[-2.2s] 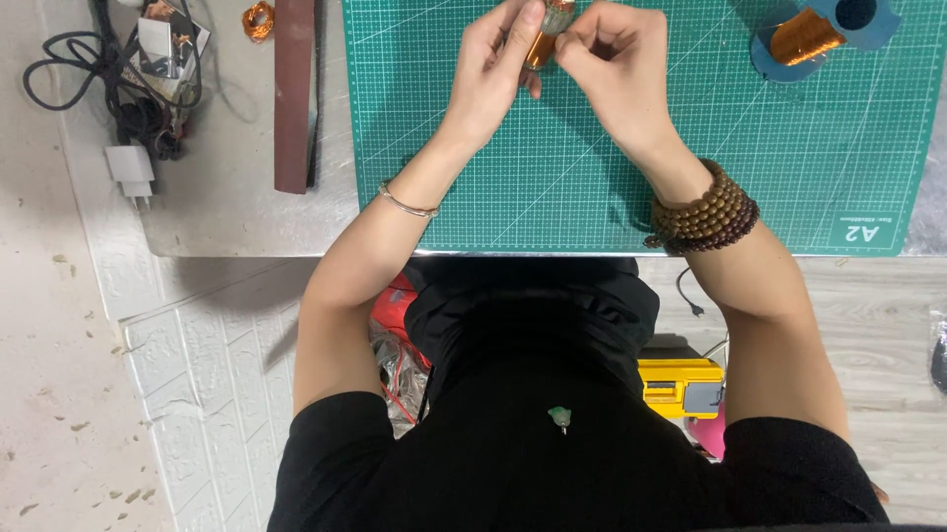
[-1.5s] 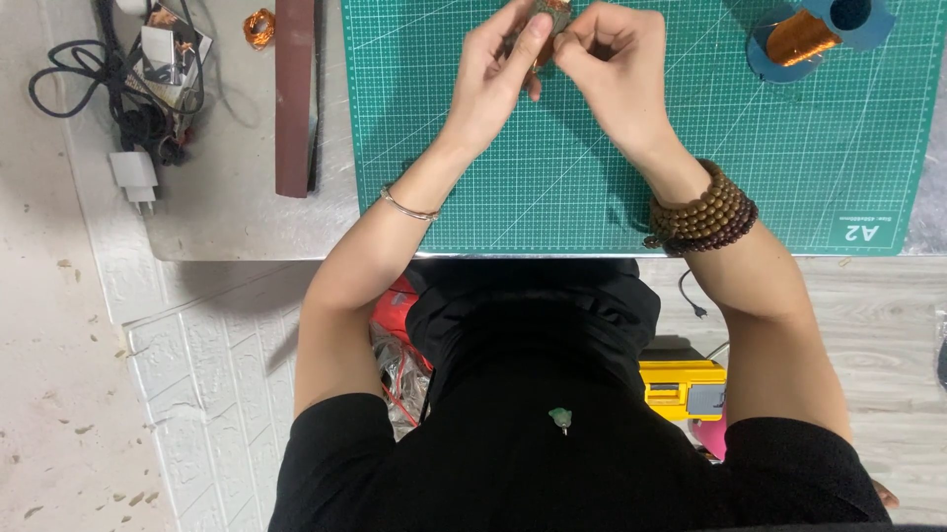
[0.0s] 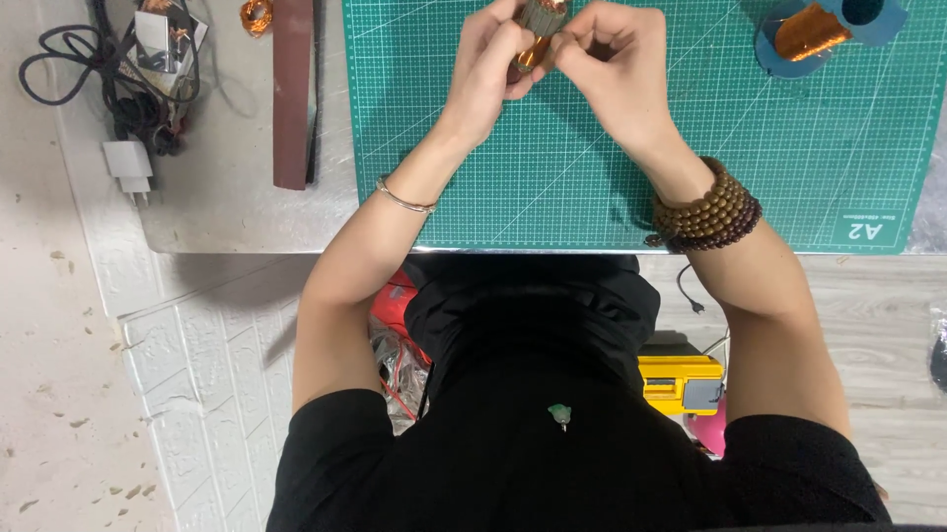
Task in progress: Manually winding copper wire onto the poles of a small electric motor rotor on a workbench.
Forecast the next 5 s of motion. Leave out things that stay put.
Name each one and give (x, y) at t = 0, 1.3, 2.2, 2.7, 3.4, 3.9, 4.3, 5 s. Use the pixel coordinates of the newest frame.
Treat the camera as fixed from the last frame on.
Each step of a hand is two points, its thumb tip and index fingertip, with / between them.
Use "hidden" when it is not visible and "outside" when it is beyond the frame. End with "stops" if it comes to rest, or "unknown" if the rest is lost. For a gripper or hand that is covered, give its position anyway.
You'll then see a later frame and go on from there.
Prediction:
small motor rotor with copper windings: (539, 25) (539, 25) (540, 26) (558, 12) (556, 14) (550, 22) (549, 18) (545, 24)
left hand: (534, 33)/(547, 41) (525, 28)/(559, 24) (531, 33)/(571, 12) (544, 13)/outside (551, 14)/outside (535, 19)/(565, 24) (537, 24)/outside (544, 45)/outside
right hand: (551, 38)/(553, 64) (549, 37)/(548, 61) (553, 36)/(558, 62) (568, 22)/(566, 50) (560, 24)/(568, 57) (562, 31)/(565, 66) (551, 39)/(553, 66) (548, 52)/(548, 70)

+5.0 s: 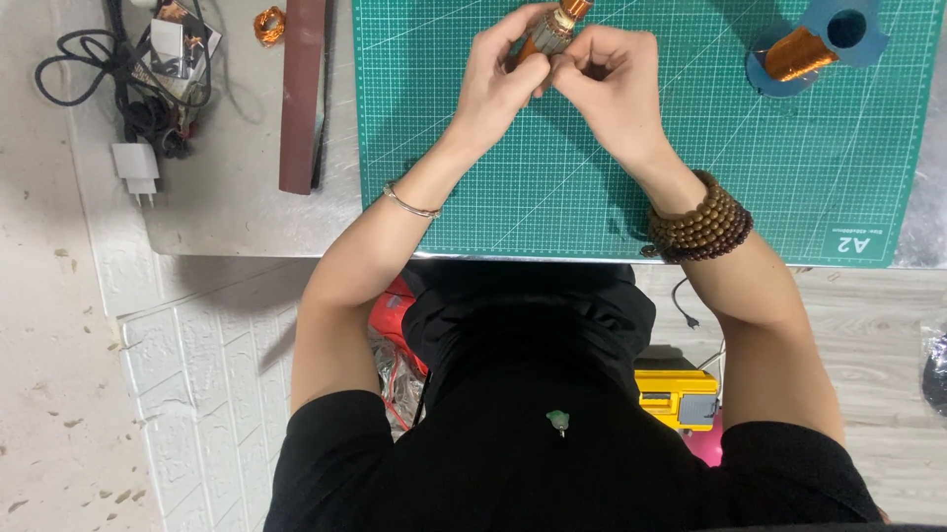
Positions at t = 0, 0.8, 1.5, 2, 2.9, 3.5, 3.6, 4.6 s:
left hand: (546, 61)/(576, 13) (547, 59)/(574, 27) (546, 61)/(576, 42) (550, 33)/(583, 19) (558, 37)/(573, 2) (547, 27)/(575, 29) (543, 29)/(567, 40) (538, 55)/(575, 42)
right hand: (550, 67)/(551, 84) (558, 64)/(565, 88) (556, 62)/(563, 84) (558, 48)/(566, 76) (553, 44)/(560, 77) (558, 42)/(562, 75) (556, 43)/(561, 76) (546, 57)/(560, 88)

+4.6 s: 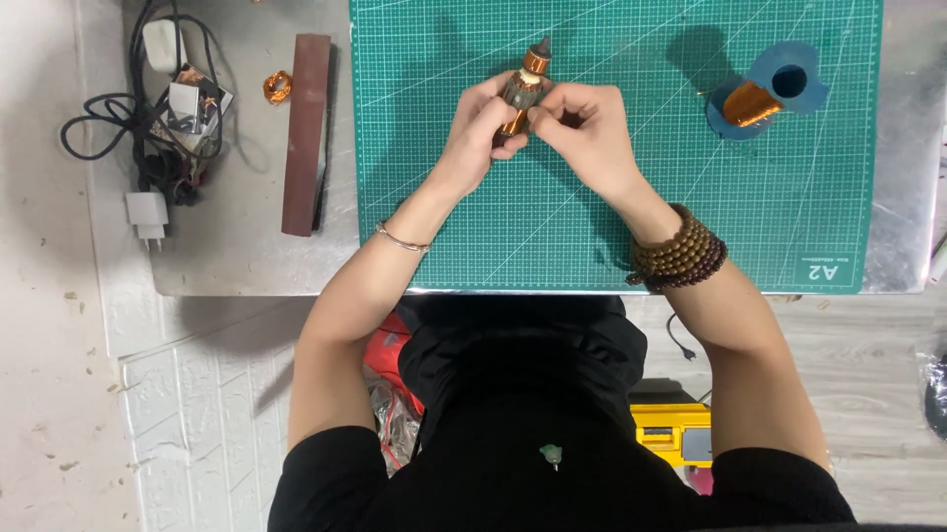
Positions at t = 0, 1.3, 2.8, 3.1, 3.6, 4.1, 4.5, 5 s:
small motor rotor with copper windings: (522, 96) (535, 88) (526, 94) (531, 94) (532, 90) (533, 92) (532, 83) (537, 84)
left hand: (519, 109)/(552, 98) (530, 91)/(540, 56) (521, 103)/(553, 71) (527, 85)/(555, 87) (520, 80)/(547, 92) (527, 88)/(551, 70) (544, 97)/(555, 72) (538, 90)/(544, 55)
right hand: (527, 110)/(540, 136) (533, 104)/(535, 127) (535, 112)/(538, 134) (537, 106)/(535, 126) (538, 98)/(540, 124) (545, 99)/(554, 126) (539, 100)/(544, 121) (533, 94)/(548, 124)

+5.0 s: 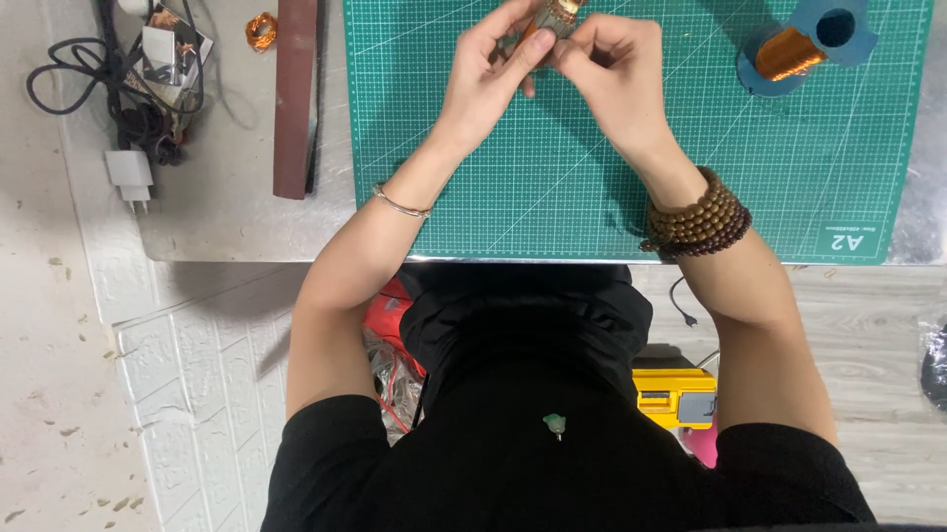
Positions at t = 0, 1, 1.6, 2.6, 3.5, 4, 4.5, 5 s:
small motor rotor with copper windings: (549, 28) (540, 43) stops
left hand: (549, 36)/outside (531, 57)/(551, 31) (536, 68)/(548, 45) (528, 57)/(565, 18) (530, 55)/(561, 39) (533, 55)/(565, 33) (538, 61)/(566, 32) (549, 44)/(573, 24)
right hand: (544, 40)/(560, 76) (544, 67)/(539, 87) (546, 67)/(553, 91) (546, 66)/(541, 87) stops

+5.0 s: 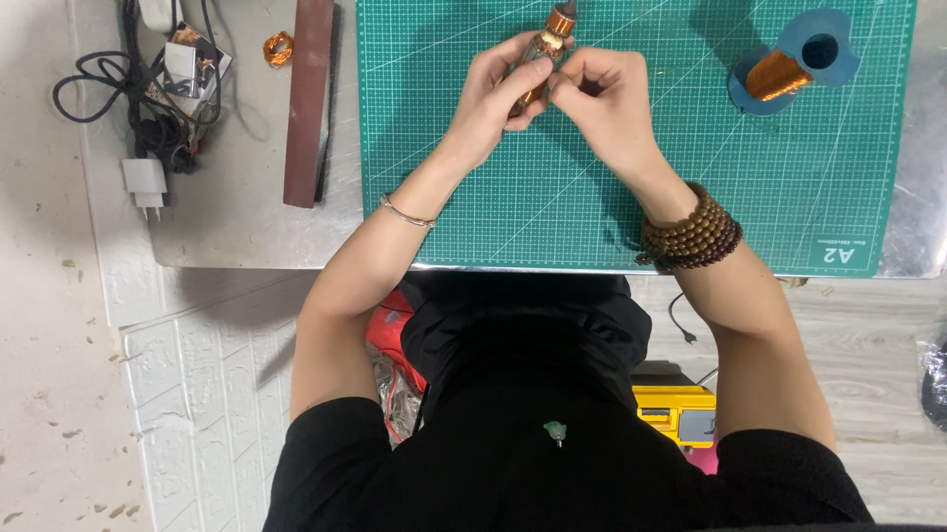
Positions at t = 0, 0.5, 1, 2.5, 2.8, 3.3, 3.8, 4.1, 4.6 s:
left hand: (552, 63)/(574, 45) (547, 55)/(562, 29) (554, 65)/(567, 34) (539, 76)/(559, 64) (540, 72)/(553, 68) (539, 75)/(547, 73) (547, 73)/(556, 64) (550, 63)/(567, 24) (542, 74)/(564, 48)
right hand: (546, 81)/(549, 103) (553, 67)/(563, 97) (556, 75)/(565, 101) (548, 81)/(556, 110) (543, 86)/(543, 107) (546, 91)/(549, 108) (556, 80)/(566, 103) (561, 67)/(571, 98) (550, 81)/(559, 106)

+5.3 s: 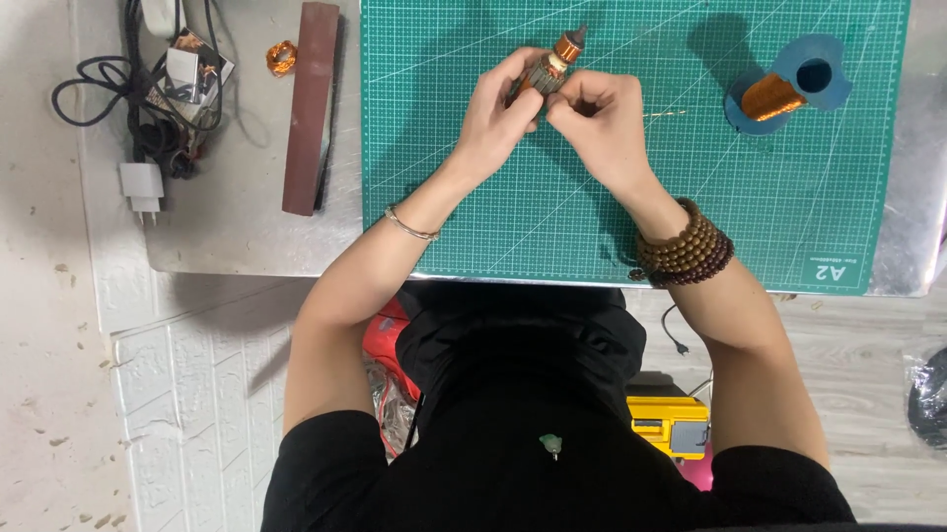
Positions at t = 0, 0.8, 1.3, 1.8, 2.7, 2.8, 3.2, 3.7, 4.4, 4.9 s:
left hand: (542, 89)/(563, 73) (542, 90)/(560, 90) (536, 92)/(557, 92) (548, 82)/(571, 63) (535, 85)/(560, 76) (535, 85)/(562, 74) (531, 89)/(561, 70) (550, 81)/(573, 60) (531, 69)/(562, 58) (540, 88)/(571, 66)

